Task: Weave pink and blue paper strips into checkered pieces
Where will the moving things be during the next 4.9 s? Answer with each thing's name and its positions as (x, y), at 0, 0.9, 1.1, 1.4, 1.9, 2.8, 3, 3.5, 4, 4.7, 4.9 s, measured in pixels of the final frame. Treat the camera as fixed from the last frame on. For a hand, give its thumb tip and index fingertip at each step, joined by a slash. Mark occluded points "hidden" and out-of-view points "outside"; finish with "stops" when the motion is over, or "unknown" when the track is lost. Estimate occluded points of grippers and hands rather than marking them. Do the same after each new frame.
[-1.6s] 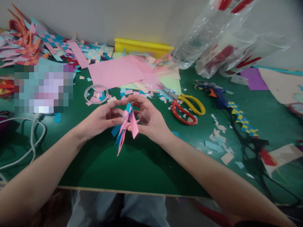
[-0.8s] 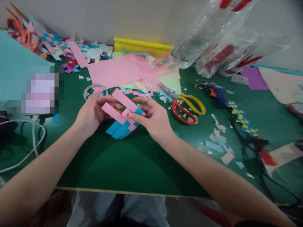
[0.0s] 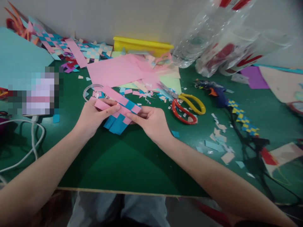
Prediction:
left hand: (120, 107)/(117, 105) (114, 98)/(115, 102) (116, 100)/(116, 102) (117, 101)/(117, 105) (116, 100)/(115, 104) (119, 105)/(116, 110) (120, 106)/(117, 110) (121, 108)/(120, 110) (121, 105)/(122, 107) (120, 108)/(118, 106) (121, 109)/(119, 106)
right hand: (127, 115)/(126, 114) (129, 111)/(129, 114) (130, 111)/(129, 113) (129, 113)/(129, 115) (129, 114)/(127, 113) (130, 115)/(131, 118) (129, 115)/(131, 119) (125, 115)/(126, 117) (127, 115)/(130, 118) stops

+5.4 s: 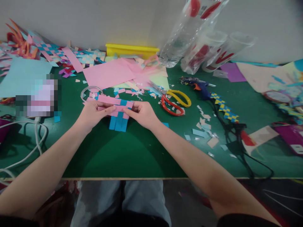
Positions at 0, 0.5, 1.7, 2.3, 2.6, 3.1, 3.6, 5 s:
left hand: (117, 108)/(115, 106) (118, 111)/(116, 108) (117, 111)/(115, 107) (117, 111)/(115, 108) (118, 110)/(115, 108) (119, 112)/(115, 111) (119, 112)/(115, 113) (119, 111)/(117, 110)

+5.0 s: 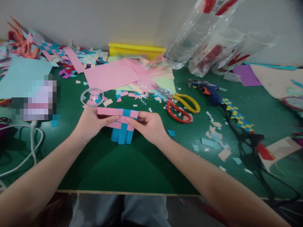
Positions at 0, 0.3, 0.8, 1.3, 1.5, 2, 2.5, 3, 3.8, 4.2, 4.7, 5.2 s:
smartphone with lit screen: (39, 102) (39, 102) (39, 102) (39, 102) (39, 102) (39, 102) (39, 102) (38, 100) (51, 103) (39, 100) stops
left hand: (121, 117)/(118, 115) (118, 113)/(116, 111) (118, 113)/(116, 112) (121, 118)/(119, 117) (122, 119)/(120, 119) (121, 117)/(120, 118) (105, 103)/(107, 98) (46, 103)/(10, 94) (60, 117)/(35, 101) (52, 111)/(20, 100) (100, 113)/(97, 106) (123, 114)/(121, 113)
right hand: (126, 121)/(125, 120) (131, 115)/(132, 104) (131, 116)/(131, 108) (129, 119)/(128, 109) (128, 119)/(124, 114) (127, 119)/(124, 114) (130, 117)/(127, 111) stops

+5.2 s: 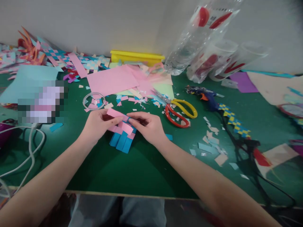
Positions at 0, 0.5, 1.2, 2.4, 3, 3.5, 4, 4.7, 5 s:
pink and blue woven paper piece: (122, 129) (122, 132) (122, 128) (127, 123) (133, 118) (131, 121) (128, 127) stops
left hand: (124, 118)/(122, 117) (123, 119)/(122, 119) (121, 118)/(119, 114) (123, 120)/(117, 109) (123, 122)/(121, 118) (126, 125)/(123, 123) (128, 130)/(128, 125) (128, 131)/(127, 123) (129, 132)/(127, 129)
right hand: (129, 121)/(126, 116) (130, 123)/(125, 117) (131, 120)/(128, 115) (132, 117)/(131, 116) (141, 111)/(140, 109) (137, 115)/(137, 114) (134, 119)/(133, 118) stops

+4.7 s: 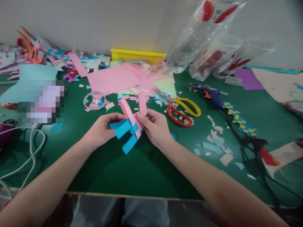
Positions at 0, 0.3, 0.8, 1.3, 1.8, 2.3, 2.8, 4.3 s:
pink and blue woven paper piece: (132, 125) (132, 125) (131, 127) (132, 128) (130, 127) (128, 123) (128, 119) (129, 118)
left hand: (131, 131)/(128, 122) (131, 131)/(129, 128) (131, 136)/(130, 134) (131, 138)/(129, 138) (133, 138)/(134, 130) (130, 131)/(129, 119) (126, 124)/(122, 120) (127, 125)/(127, 118)

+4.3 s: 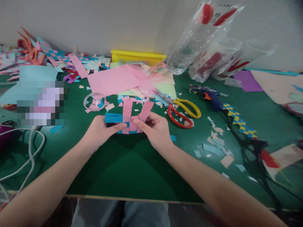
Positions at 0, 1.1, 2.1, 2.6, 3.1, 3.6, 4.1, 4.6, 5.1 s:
pink and blue woven paper piece: (129, 120) (132, 114) (129, 116) (138, 107) (130, 122) (125, 120) (120, 112) (126, 120) (131, 115)
left hand: (127, 126)/(127, 120) (125, 122)/(122, 119) (126, 124)/(123, 122) (118, 113)/(115, 106) (126, 123)/(132, 119) (127, 124)/(128, 124) (120, 114)/(121, 111) (124, 120)/(125, 118) (128, 125)/(128, 119)
right hand: (133, 121)/(133, 117) (134, 120)/(133, 116) (131, 123)/(131, 119) (140, 115)/(139, 112) (142, 121)/(135, 124) (137, 123)/(130, 127) (148, 111)/(150, 95) (131, 125)/(131, 119) (133, 122)/(133, 117)

